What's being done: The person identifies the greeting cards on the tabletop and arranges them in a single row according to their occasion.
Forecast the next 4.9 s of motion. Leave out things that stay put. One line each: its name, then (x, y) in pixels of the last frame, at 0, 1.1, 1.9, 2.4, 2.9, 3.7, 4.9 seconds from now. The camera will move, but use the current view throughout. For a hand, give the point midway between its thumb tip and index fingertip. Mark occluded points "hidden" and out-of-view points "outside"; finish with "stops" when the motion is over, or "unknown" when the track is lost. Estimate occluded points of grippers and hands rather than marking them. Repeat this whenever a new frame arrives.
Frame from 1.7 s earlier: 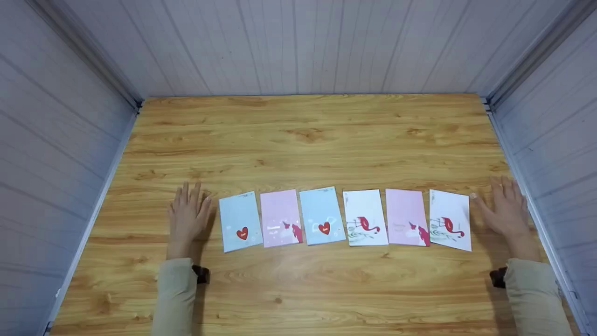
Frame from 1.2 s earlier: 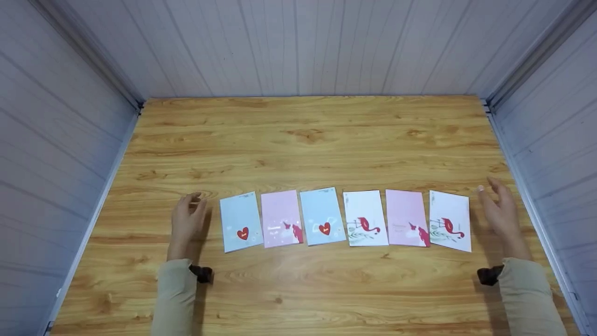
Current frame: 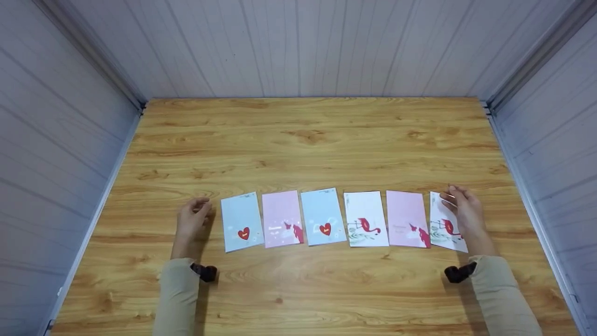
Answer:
left hand: (207, 200) (215, 201) (217, 200) (216, 201) (220, 202) stops
right hand: (447, 185) (381, 182) (334, 187) (310, 190) (283, 195) (257, 199) (251, 196)

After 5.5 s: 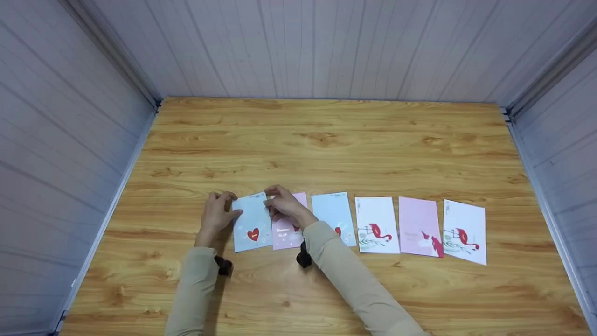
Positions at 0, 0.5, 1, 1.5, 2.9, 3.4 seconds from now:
light blue greeting card with red heart: (252, 222) (252, 222) (252, 222) (256, 209) (265, 185) (273, 167)
left hand: (236, 203) (236, 202) (236, 203) (234, 203) (248, 200) (254, 180)
right hand: (261, 196) (260, 195) (260, 210) (266, 200) (282, 191) (287, 177)

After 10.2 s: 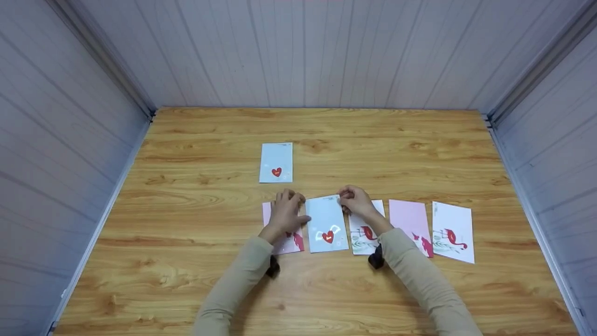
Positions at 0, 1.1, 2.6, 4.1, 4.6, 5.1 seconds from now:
light blue greeting card with red heart: (326, 223) (327, 201) (320, 171) (309, 162) stops
left hand: (306, 207) (306, 217) (304, 198) (293, 180) stops
right hand: (335, 196) (344, 177) (337, 185) (323, 173) stops

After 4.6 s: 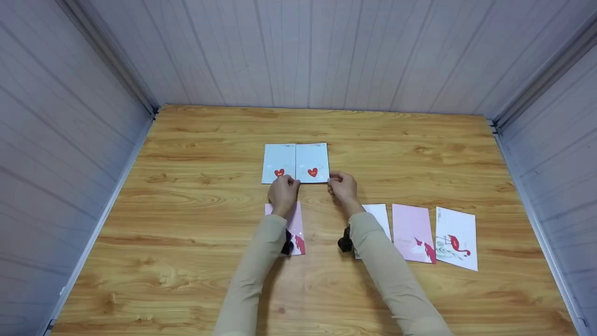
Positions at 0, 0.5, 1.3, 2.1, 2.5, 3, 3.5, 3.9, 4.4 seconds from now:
left hand: (294, 181) (293, 182) (293, 183) (288, 190) (282, 198) (269, 205) (268, 212) stops
right hand: (325, 175) (325, 176) (326, 177) (325, 186) (324, 191) (325, 196) (318, 202) (310, 204) (301, 205)

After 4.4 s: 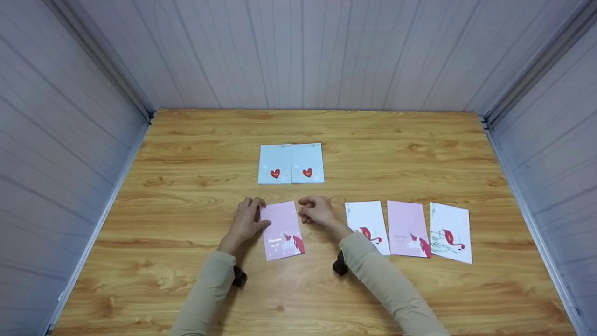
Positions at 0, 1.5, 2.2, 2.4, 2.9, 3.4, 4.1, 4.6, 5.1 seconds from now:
pink greeting card with unicorn: (282, 231) (282, 227) (287, 217) (289, 213) (294, 208) (299, 203) (313, 190) (329, 181) (340, 172)
left hand: (266, 211) (265, 210) (268, 220) (269, 221) (272, 221) (278, 218) (294, 206) (309, 196) (319, 187)
right hand: (297, 204) (294, 215) (301, 206) (303, 203) (308, 198) (313, 200) (327, 202) (343, 194) (353, 184)

